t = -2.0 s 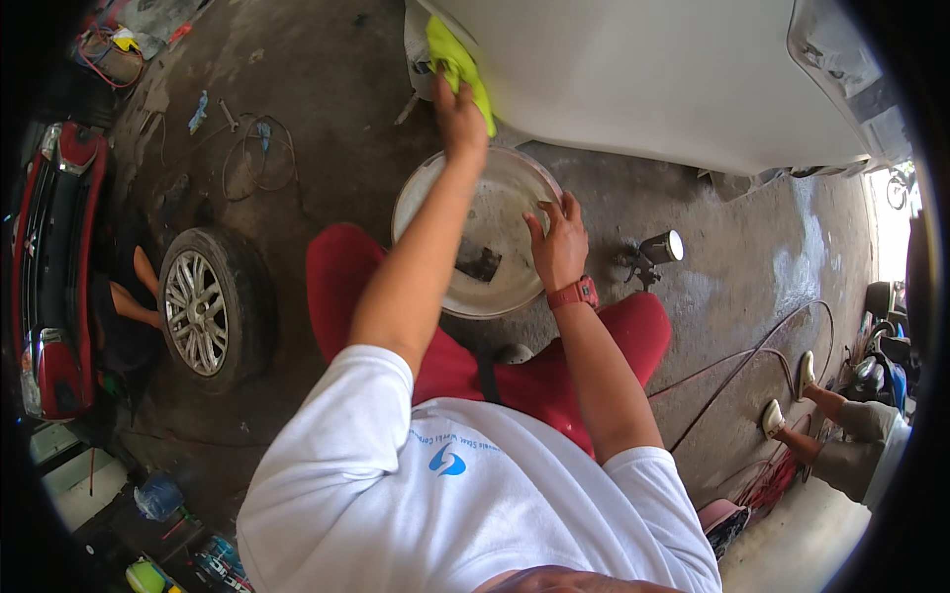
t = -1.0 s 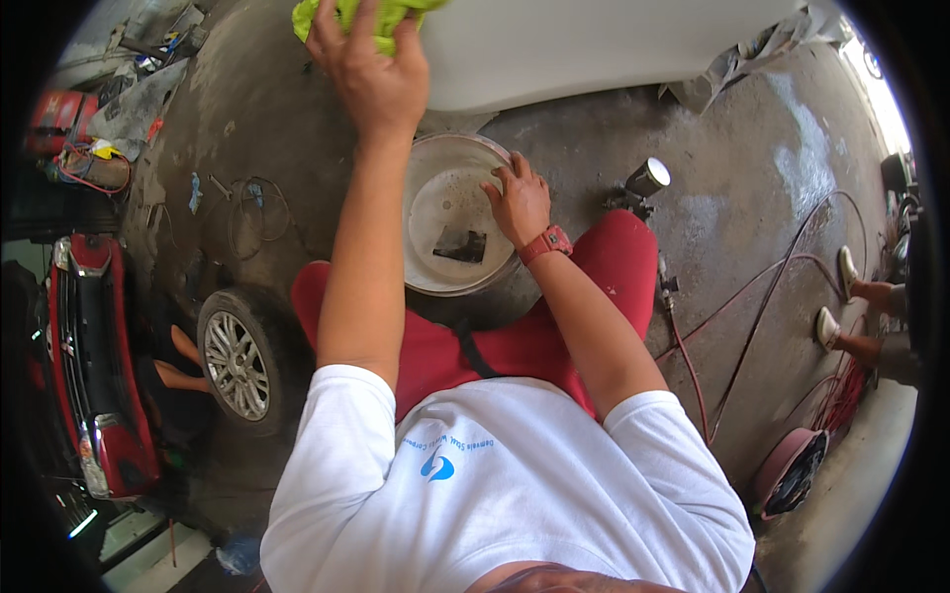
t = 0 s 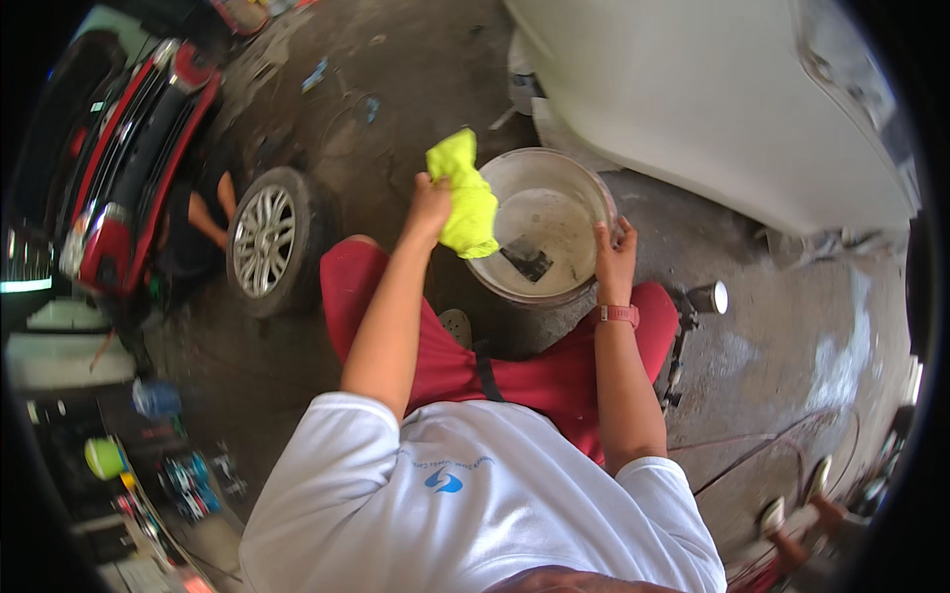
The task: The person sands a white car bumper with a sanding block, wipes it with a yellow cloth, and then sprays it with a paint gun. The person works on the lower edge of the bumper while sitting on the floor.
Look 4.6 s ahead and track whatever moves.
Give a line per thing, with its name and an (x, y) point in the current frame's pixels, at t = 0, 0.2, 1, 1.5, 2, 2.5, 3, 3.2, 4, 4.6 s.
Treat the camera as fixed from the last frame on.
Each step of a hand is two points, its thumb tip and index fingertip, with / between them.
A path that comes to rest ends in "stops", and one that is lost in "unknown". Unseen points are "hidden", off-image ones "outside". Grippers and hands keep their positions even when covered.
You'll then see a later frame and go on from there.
yellow cloth: (465, 197) (482, 214) (431, 129) (353, 86) (347, 76) stops
white plastic bucket: (537, 227) (541, 228) (470, 169) (394, 99) (387, 85) stops
metal paint spray gun: (695, 305) (695, 305) (695, 305) (695, 305) (695, 305) (695, 311) (663, 300) (617, 267) (488, 121) (475, 102)
left hand: (449, 177)/(441, 170) (494, 209)/(456, 177) (426, 122)/(420, 109) (350, 77)/(343, 79) (339, 58)/(321, 68) (288, 159)/(288, 153) (310, 169)/(301, 143) (397, 193)/(407, 165) (453, 196)/(464, 192) (439, 179)/(454, 179)
right hand: (599, 223)/(619, 218) (603, 223)/(622, 220) (547, 364)/(570, 330) (557, 490)/(585, 494) (606, 394)/(630, 404) (678, 336)/(705, 346) (640, 324)/(658, 321) (592, 297)/(610, 285) (443, 129)/(472, 111) (428, 114)/(462, 94)

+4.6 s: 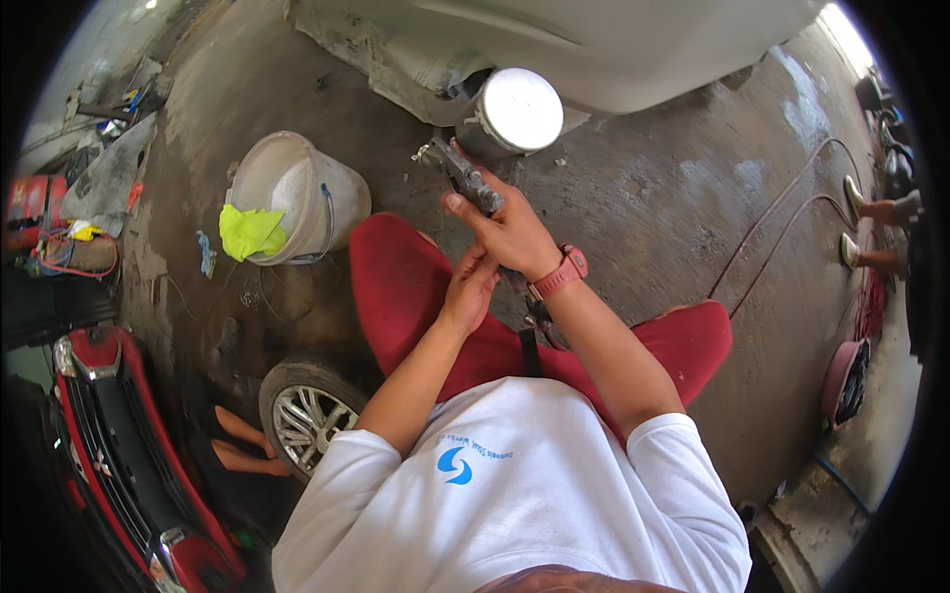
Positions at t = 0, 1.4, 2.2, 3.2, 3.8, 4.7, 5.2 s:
metal paint spray gun: (482, 148) (691, 225) (691, 217) (755, 219) (749, 205) (764, 209) (761, 214)
left hand: (489, 254)/(501, 241) (486, 47)/(459, 71) (579, 45)/(468, 60) outside outside (684, 34)/outside unknown
right hand: (451, 201)/(456, 149) (696, 251)/(666, 191) (688, 245)/(668, 190) (774, 269)/(732, 175) (767, 251)/(726, 167) (782, 254)/(745, 169) (784, 272)/(727, 173)

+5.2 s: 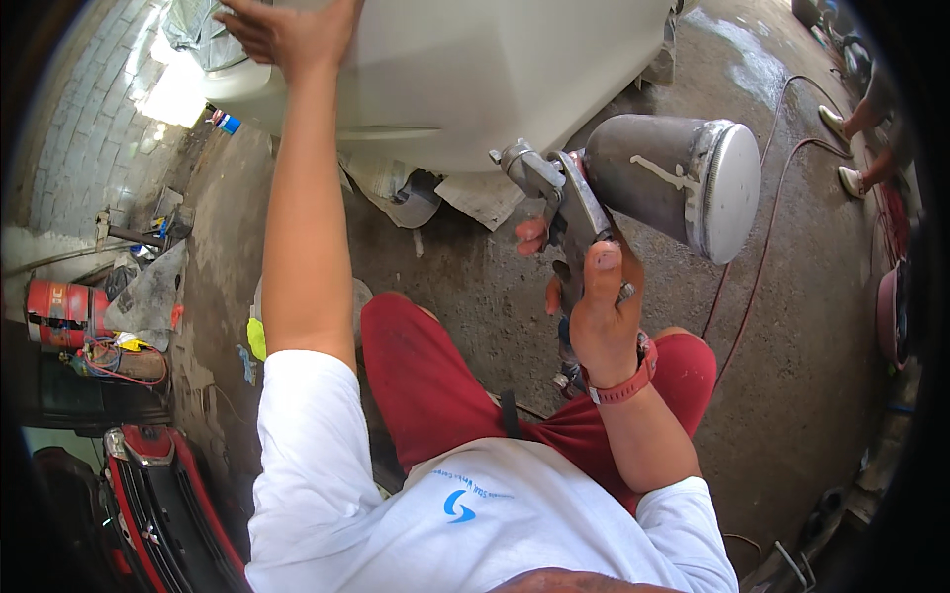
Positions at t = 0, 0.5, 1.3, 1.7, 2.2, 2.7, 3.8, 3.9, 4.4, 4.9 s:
metal paint spray gun: (606, 193) (575, 201) (585, 176) (602, 200) (589, 213) (616, 202) (585, 210) (583, 213) (574, 221) (576, 221)
left hand: outside/(220, 0) (314, 85)/(247, 125) (474, 84)/(341, 49) (459, 143)/(345, 132) (497, 146)/(380, 141) (475, 56)/(308, 64) (481, 153)/(372, 143) (487, 167)/(383, 153) (453, 174)/(394, 194) (505, 162)/(450, 187)
right hand: (615, 235)/(560, 176) (575, 245)/(536, 182) (590, 191)/(529, 192) (592, 216)/(551, 203) (578, 232)/(557, 202) (606, 223)/(581, 183) (563, 239)/(551, 207) (558, 242)/(548, 209) (556, 244)/(546, 217) (564, 240)/(536, 238)

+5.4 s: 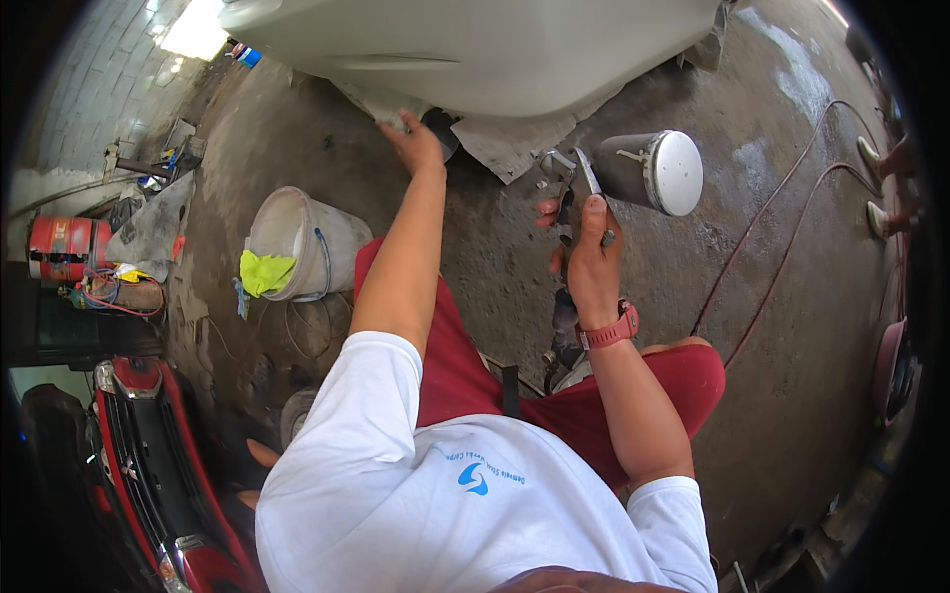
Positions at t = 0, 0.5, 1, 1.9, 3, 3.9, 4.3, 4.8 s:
metal paint spray gun: (606, 181) (593, 173) (568, 172) (570, 169) (575, 158) (587, 156) (588, 155) (596, 156)
left hand: (408, 102)/(374, 124) (330, 67)/(327, 69) (386, 60)/(343, 48) (387, 47)/(359, 74) (464, 74)/(404, 89) (460, 58)/(459, 69) (468, 63)/(447, 75) (437, 60)/(422, 74)
right hand: (598, 191)/(556, 193) (582, 194)/(552, 168) (559, 198)/(535, 163) (556, 197)/(534, 161) (563, 185)/(538, 150) (576, 180)/(546, 146) (576, 177)/(546, 144) (586, 177)/(555, 141)

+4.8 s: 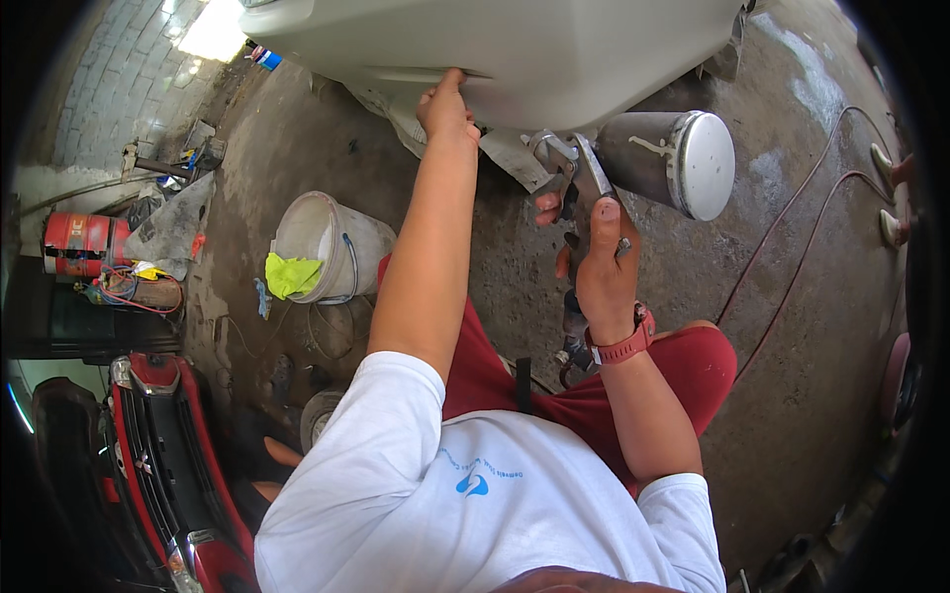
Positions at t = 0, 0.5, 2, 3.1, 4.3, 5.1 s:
metal paint spray gun: (616, 170) (607, 168) (636, 162) (670, 173) (652, 175) (588, 248)
left hand: (460, 70)/(445, 84) (462, 71)/(453, 92) (435, 7)/outside (530, 144)/(568, 107) (556, 87)/(589, 39) (455, 126)/(467, 99)
right hand: (607, 192)/(577, 155) (605, 189)/(554, 181) (618, 201)/(593, 151) (657, 199)/(623, 152) (663, 193)/(621, 158) (566, 265)/(567, 234)

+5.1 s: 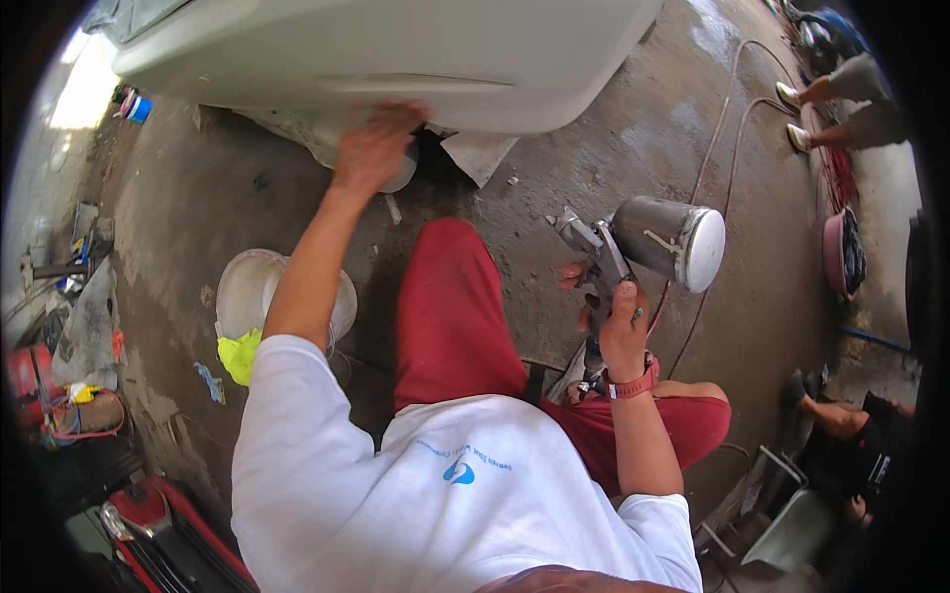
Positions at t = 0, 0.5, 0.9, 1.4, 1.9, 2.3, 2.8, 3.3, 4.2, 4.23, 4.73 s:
metal paint spray gun: (631, 252) (623, 260) (592, 263) (642, 300) (632, 272) (627, 262) (655, 246) (604, 228) (342, 263) (346, 258) (383, 214)
left hand: (407, 139)/(419, 106) (591, 182)/(575, 121) (474, 150)/(440, 103) (587, 115)/(576, 88) (487, 163)/(521, 117) (476, 115)/(526, 71) (499, 124)/(548, 83) (498, 279)/(508, 250) (433, 342)/(440, 330) (436, 341)/(443, 329) (442, 309)/(452, 297)
right hand: (627, 275)/(595, 239) (615, 285)/(576, 260) (580, 284)/(553, 256) (630, 317)/(598, 282) (612, 299)/(605, 249) (605, 293)/(595, 240) (631, 281)/(618, 221) (567, 287)/(550, 220) (342, 313)/(335, 279) (346, 308)/(338, 275) (365, 254)/(368, 234)

